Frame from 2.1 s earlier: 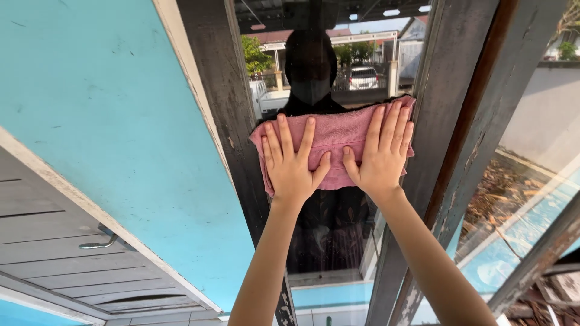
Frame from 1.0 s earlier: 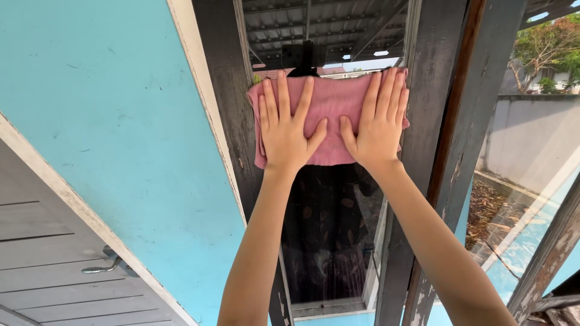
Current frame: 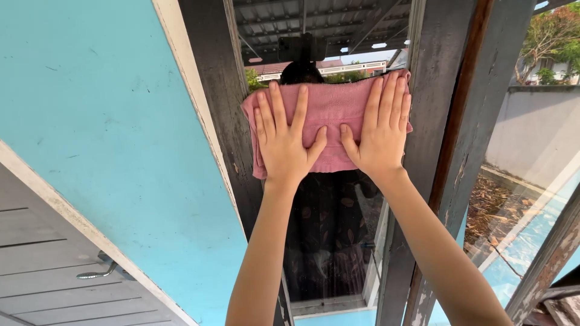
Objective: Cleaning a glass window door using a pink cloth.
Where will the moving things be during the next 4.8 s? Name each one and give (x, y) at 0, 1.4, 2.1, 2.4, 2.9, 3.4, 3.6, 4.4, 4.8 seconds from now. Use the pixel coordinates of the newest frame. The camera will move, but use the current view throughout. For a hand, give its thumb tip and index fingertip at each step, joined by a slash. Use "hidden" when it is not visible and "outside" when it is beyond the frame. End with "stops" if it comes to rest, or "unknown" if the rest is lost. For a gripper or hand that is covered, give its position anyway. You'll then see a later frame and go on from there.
pink cloth: (329, 125) (329, 176) (328, 144) (331, 169) (325, 117) (327, 183) (329, 137) (330, 174) (327, 150)
left hand: (325, 128)/(304, 88) (322, 180)/(304, 152) (321, 150)/(301, 124) (323, 169)/(306, 142) (321, 117)/(299, 80) (321, 183)/(304, 157) (320, 135)/(304, 101) (323, 176)/(305, 148) (323, 149)/(302, 114)
right hand: (343, 123)/(381, 81) (339, 171)/(375, 138) (341, 142)/(378, 105) (342, 167)/(380, 132) (339, 113)/(381, 71) (336, 181)/(372, 147) (338, 130)/(377, 89) (341, 170)/(379, 139) (339, 142)/(381, 106)

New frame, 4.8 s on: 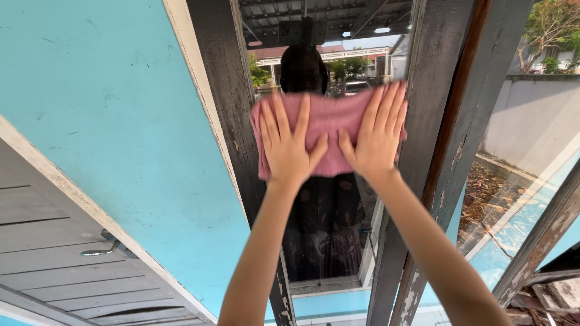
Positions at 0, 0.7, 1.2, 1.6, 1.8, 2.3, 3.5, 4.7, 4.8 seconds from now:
pink cloth: (329, 132) (311, 119) (315, 199) (319, 102) (330, 82) (344, 124) (334, 92) (328, 188) (327, 192)
left hand: (324, 131)/(305, 95) (321, 150)/(294, 132) (331, 210)/(300, 200) (321, 117)/(306, 84) (331, 97)/(337, 49) (349, 149)/(379, 113) (330, 107)/(321, 62) (322, 196)/(310, 177) (322, 200)/(310, 182)
right hand: (341, 124)/(384, 88) (289, 113)/(279, 62) (312, 203)/(282, 190) (326, 101)/(323, 57) (343, 82)/(362, 43) (356, 141)/(388, 120) (346, 94)/(381, 54) (338, 191)/(362, 172) (337, 196)/(360, 177)

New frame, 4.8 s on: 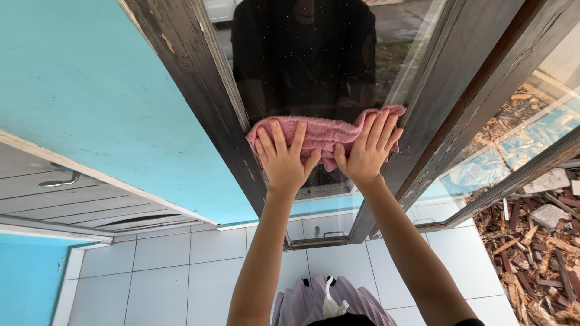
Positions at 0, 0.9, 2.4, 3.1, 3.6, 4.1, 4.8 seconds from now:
pink cloth: (325, 136) (323, 162) outside (306, 99) (311, 96) outside (360, 39)
left hand: (318, 146)/(302, 122) (316, 174)/(299, 150) outside (334, 137)/(274, 125) (328, 130)/(268, 104) outside (366, 81)/outside
right hand: (338, 141)/(373, 115) (331, 164)/(369, 139) outside (285, 129)/(216, 63) (309, 123)/(242, 79) outside (367, 72)/(439, 23)

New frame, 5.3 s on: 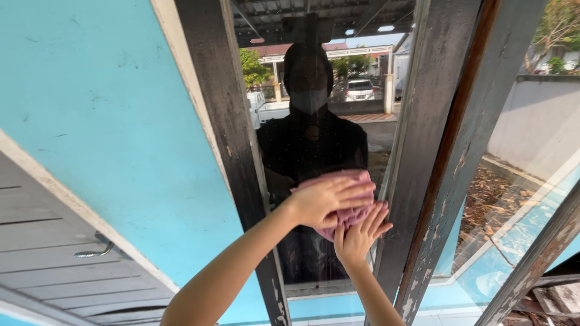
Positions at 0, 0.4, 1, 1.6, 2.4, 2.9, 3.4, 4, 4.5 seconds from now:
pink cloth: (340, 203) (338, 212) (328, 117) (305, 130) (314, 194) (327, 96) (339, 115) (335, 172) (333, 203)
left hand: (339, 216)/(373, 199) (337, 230)/(368, 205) (334, 135)/(322, 92) (318, 162)/(290, 142) (329, 214)/(290, 208) (327, 104)/(312, 67) (348, 118)/(348, 79) (339, 178)/(328, 154) (335, 206)/(324, 189)
right hand: (342, 221)/(373, 205) (342, 225)/(372, 208) (333, 121)/(347, 53) (295, 151)/(260, 109) (320, 207)/(278, 196) (331, 107)/(338, 45) (346, 131)/(376, 95) (345, 178)/(375, 154) (344, 208)/(368, 190)

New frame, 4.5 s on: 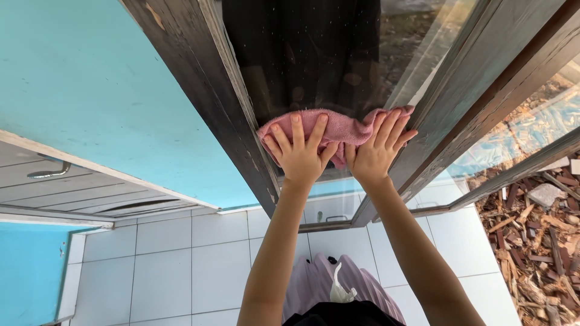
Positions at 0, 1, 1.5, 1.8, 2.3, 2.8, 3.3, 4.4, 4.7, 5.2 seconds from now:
pink cloth: (333, 133) (405, 182) (396, 65) (311, 128) (312, 231) (358, 80) (332, 217) (330, 228) (339, 107) (316, 210)
left hand: (336, 139)/(322, 116) (294, 211)/(277, 193) (247, 187)/(254, 175) (239, 180)/(250, 165) (238, 181)/(246, 167) (236, 180)/(249, 172) (235, 182)/(246, 170) (248, 197)/(249, 188) (251, 203)/(255, 194) (249, 201)/(251, 191)
right hand: (347, 137)/(383, 113) (431, 182)/(418, 172) (346, 94)/(373, 47) (294, 145)/(275, 134) (309, 229)/(300, 223) (346, 92)/(335, 69) (323, 219)/(311, 220) (327, 228)/(323, 226) (333, 130)/(330, 102) (312, 219)/(296, 214)

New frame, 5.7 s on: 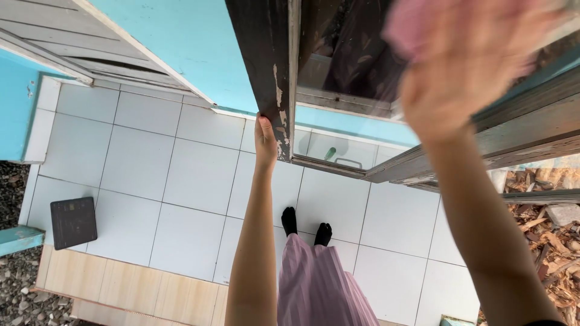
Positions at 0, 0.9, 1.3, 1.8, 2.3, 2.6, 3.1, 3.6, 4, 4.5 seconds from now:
pink cloth: (453, 32) (462, 112) (359, 169) (439, 126) (351, 176) (347, 130) (335, 165) (350, 174) (370, 166) (355, 181)
left hand: (262, 119)/(273, 108) (268, 123)/(269, 103) (271, 118)/(275, 98) (265, 118)/(275, 109) (271, 134)/(277, 122) (270, 129)/(276, 118) (272, 127)/(280, 116) (274, 135)/(280, 123) (272, 138)/(280, 125) (271, 142)/(278, 128)
right hand: (433, 54)/(448, 5) (433, 134)/(440, 107) (349, 170)/(344, 156) (432, 141)/(440, 126) (343, 188)/(333, 178) (330, 141)/(326, 131) (333, 179)/(327, 169) (352, 170)/(337, 164) (364, 174)/(362, 165) (352, 194)/(350, 184)

